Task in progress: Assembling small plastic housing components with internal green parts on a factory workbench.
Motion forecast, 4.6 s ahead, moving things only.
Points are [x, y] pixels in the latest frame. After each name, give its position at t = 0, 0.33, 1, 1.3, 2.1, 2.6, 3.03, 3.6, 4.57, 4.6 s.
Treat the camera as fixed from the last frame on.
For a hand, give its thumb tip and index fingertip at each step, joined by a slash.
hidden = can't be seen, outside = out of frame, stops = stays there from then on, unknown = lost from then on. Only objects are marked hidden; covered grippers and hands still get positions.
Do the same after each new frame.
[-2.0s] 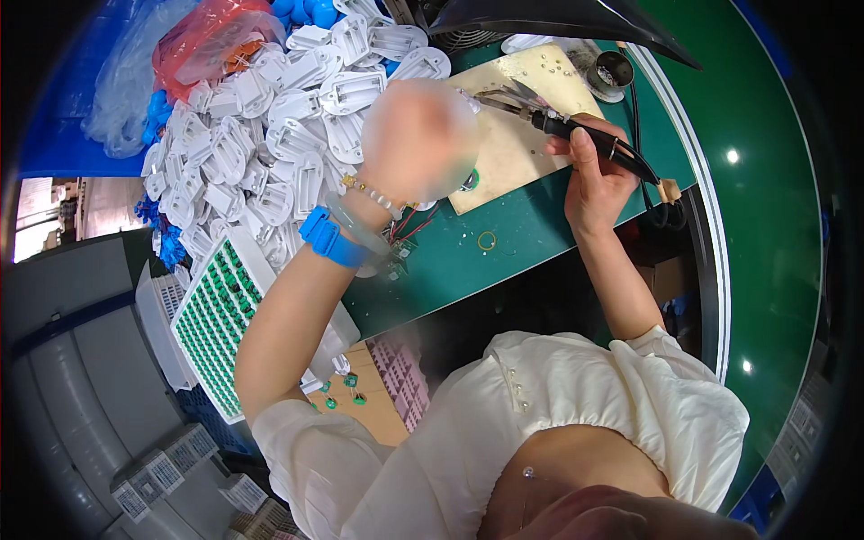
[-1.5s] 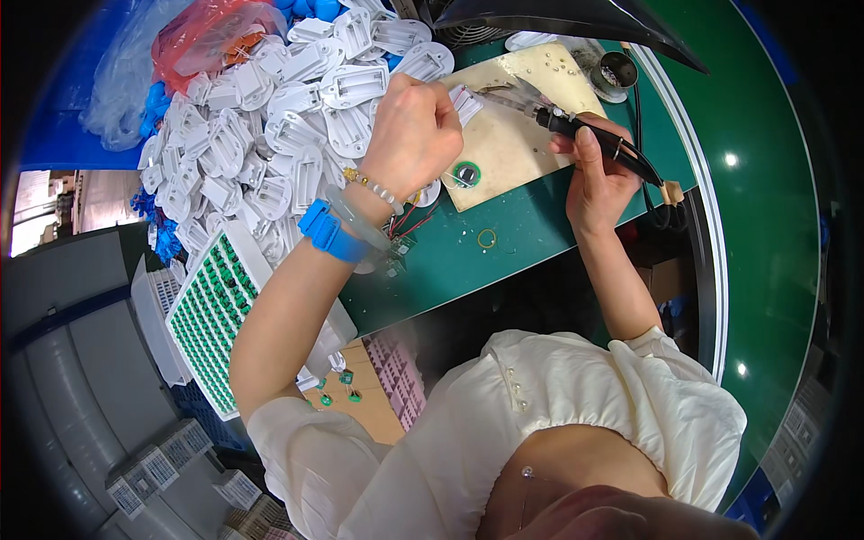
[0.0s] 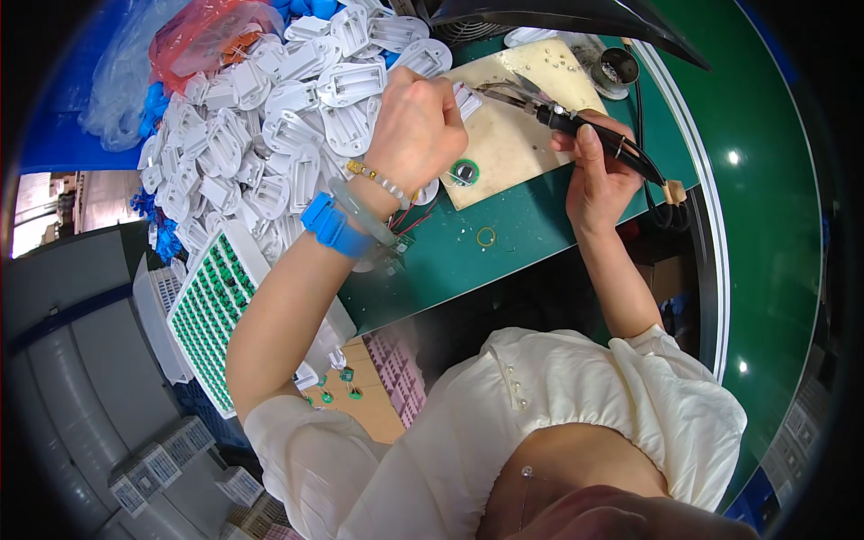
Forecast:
black soldering iron: hidden [580, 129] [586, 131] [622, 121] [678, 110] [650, 99] stops
white housing with wired green boards: [463, 101] [462, 101] [462, 101] [462, 101] [453, 103] [453, 104] [446, 94] [322, 377] [350, 410] [350, 410]

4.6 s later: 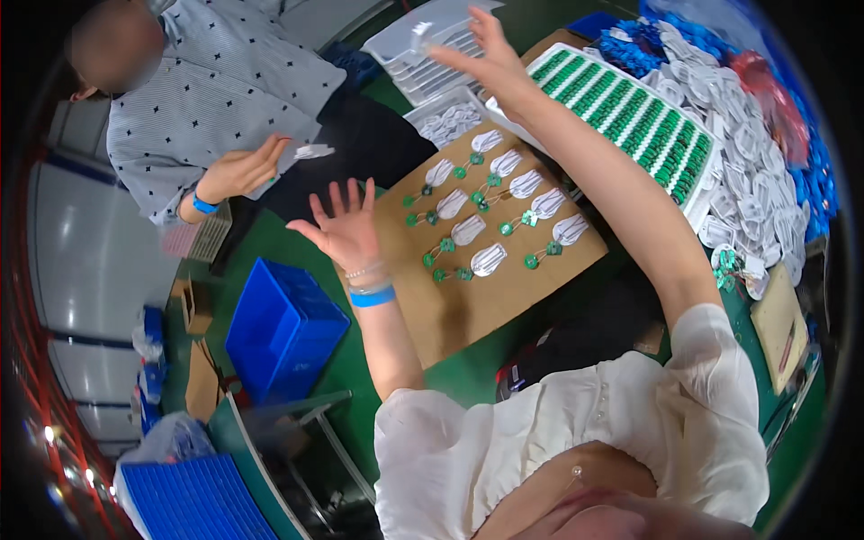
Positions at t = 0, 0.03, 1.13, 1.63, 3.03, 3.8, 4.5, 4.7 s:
white housing with wired green boards: [313, 151] [313, 151] [363, 132] [364, 139] [417, 187] [426, 204] [424, 214] [434, 222]
white housing with wired green boards: [421, 36] [421, 36] [606, 138] [608, 136] [644, 321] [639, 320] hidden hidden
left hand: [294, 223]/[318, 190] [295, 214]/[315, 183] [341, 128]/[347, 95] [350, 130]/[358, 94] [383, 154]/[423, 113] [388, 162]/[427, 125] [394, 161]/[429, 126] [396, 161]/[432, 127]
right hand: [453, 37]/[467, 10] [439, 39]/[461, 2] [618, 22]/[577, 20] [621, 34]/[587, 34] [718, 249]/[682, 243] [711, 250]/[675, 246] unknown

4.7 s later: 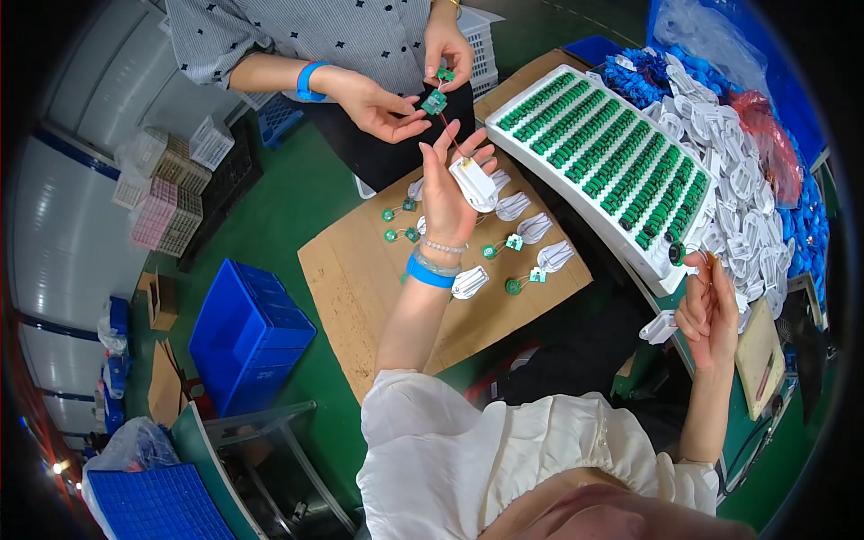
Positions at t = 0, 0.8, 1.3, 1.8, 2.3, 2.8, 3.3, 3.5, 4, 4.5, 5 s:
white housing with wired green boards: [474, 185] [491, 185] [479, 181] [471, 174] [494, 128] stops
white housing with wired green boards: hidden [659, 329] [661, 329] [657, 331] [646, 347] [633, 350] [625, 364] [627, 369] stops
left hand: [417, 143]/[457, 124] [436, 128]/[458, 108] [413, 127]/[443, 110] [445, 122]/[466, 117] [454, 161]/[467, 155] [593, 307]/[602, 299] [628, 344]/[631, 352] [628, 347]/[631, 356] [628, 347]/[630, 356] [627, 351]/[630, 357] [628, 355]/[634, 358]

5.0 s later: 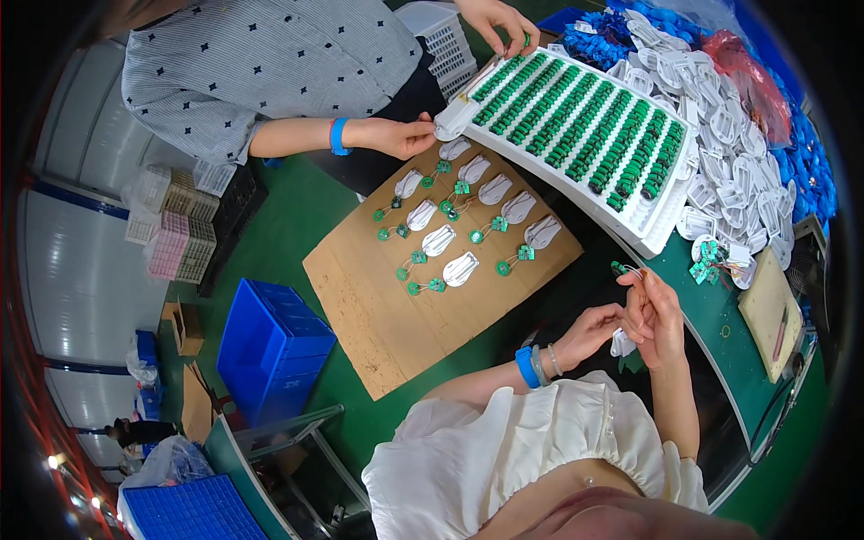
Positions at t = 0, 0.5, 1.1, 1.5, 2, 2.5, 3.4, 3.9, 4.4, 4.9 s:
white housing with wired green boards: [622, 343] [632, 342] [631, 334] [633, 331] [630, 328] [633, 316] [697, 271] [685, 267] stops
left hand: [624, 322]/[631, 326] [639, 326]/[648, 316] [637, 333]/[646, 316] unknown
right hand: [656, 274]/[626, 282] [698, 283]/[668, 263] [708, 290]/[692, 261] [708, 287]/[692, 259] [705, 279]/[690, 254] [674, 300]/[659, 291] [738, 271]/[734, 253] [703, 313]/[712, 286] [696, 319]/[694, 317] [683, 307]/[678, 303]

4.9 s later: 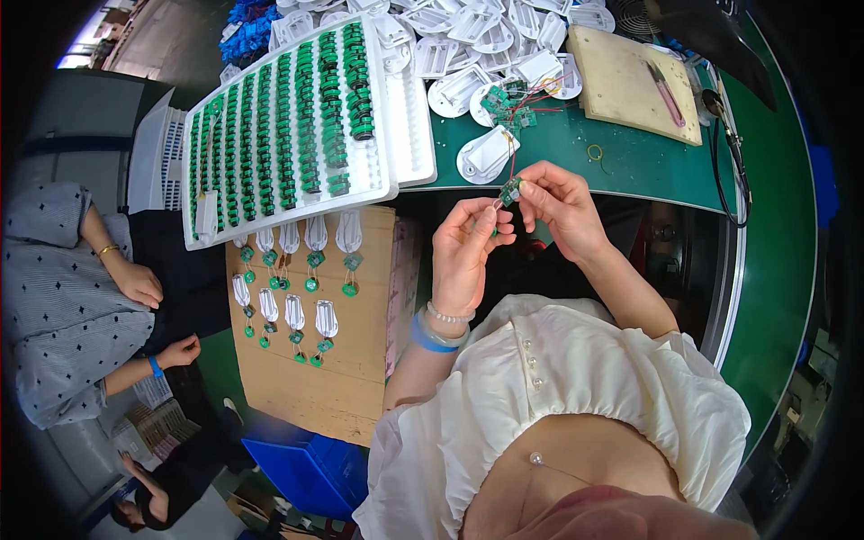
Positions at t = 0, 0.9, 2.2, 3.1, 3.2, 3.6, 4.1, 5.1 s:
left hand: [490, 212]/[499, 205] [513, 222]/[507, 217] [493, 224]/[486, 222] [489, 223]/[496, 223] [487, 222]/[496, 222] [491, 223]/[500, 222] [489, 231]/[501, 223] [494, 234]/[500, 221]
right hand: [526, 187]/[517, 185] [521, 185]/[510, 191] [523, 196]/[516, 209] [527, 196]/[519, 207] [526, 196]/[519, 208] [528, 193]/[520, 207] stops

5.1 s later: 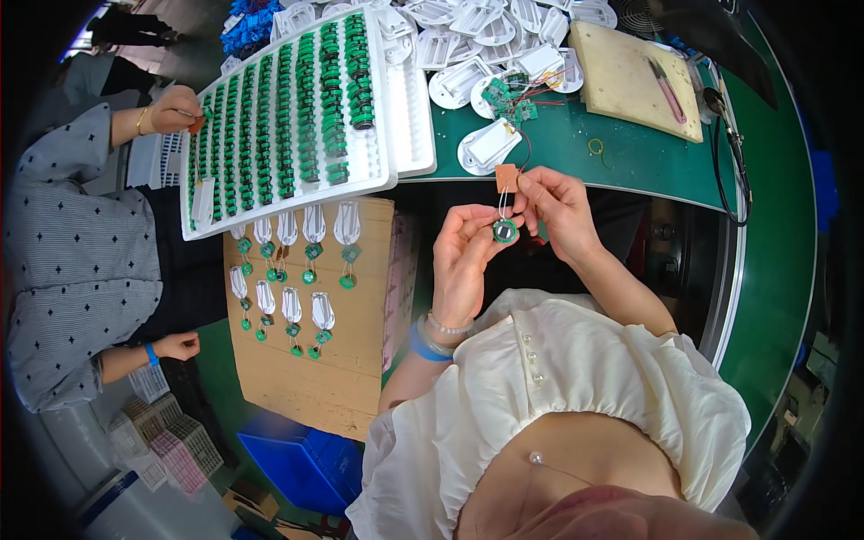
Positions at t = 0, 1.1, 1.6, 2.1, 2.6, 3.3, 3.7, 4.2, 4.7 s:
left hand: [489, 224]/[495, 211] [463, 205]/[444, 182] [481, 164]/[459, 143] [482, 128]/[444, 106] [477, 131]/[439, 105] [478, 138]/[450, 110] [472, 134]/[447, 107] [487, 132]/[469, 107] [498, 134]/[494, 137]
right hand: [524, 178]/[517, 192] [488, 183]/[484, 173] [497, 150]/[497, 143] [499, 125]/[500, 119] [491, 130]/[490, 122] [495, 128]/[494, 122] [496, 112]/[498, 108] [509, 104]/[511, 106] [510, 106]/[504, 114]

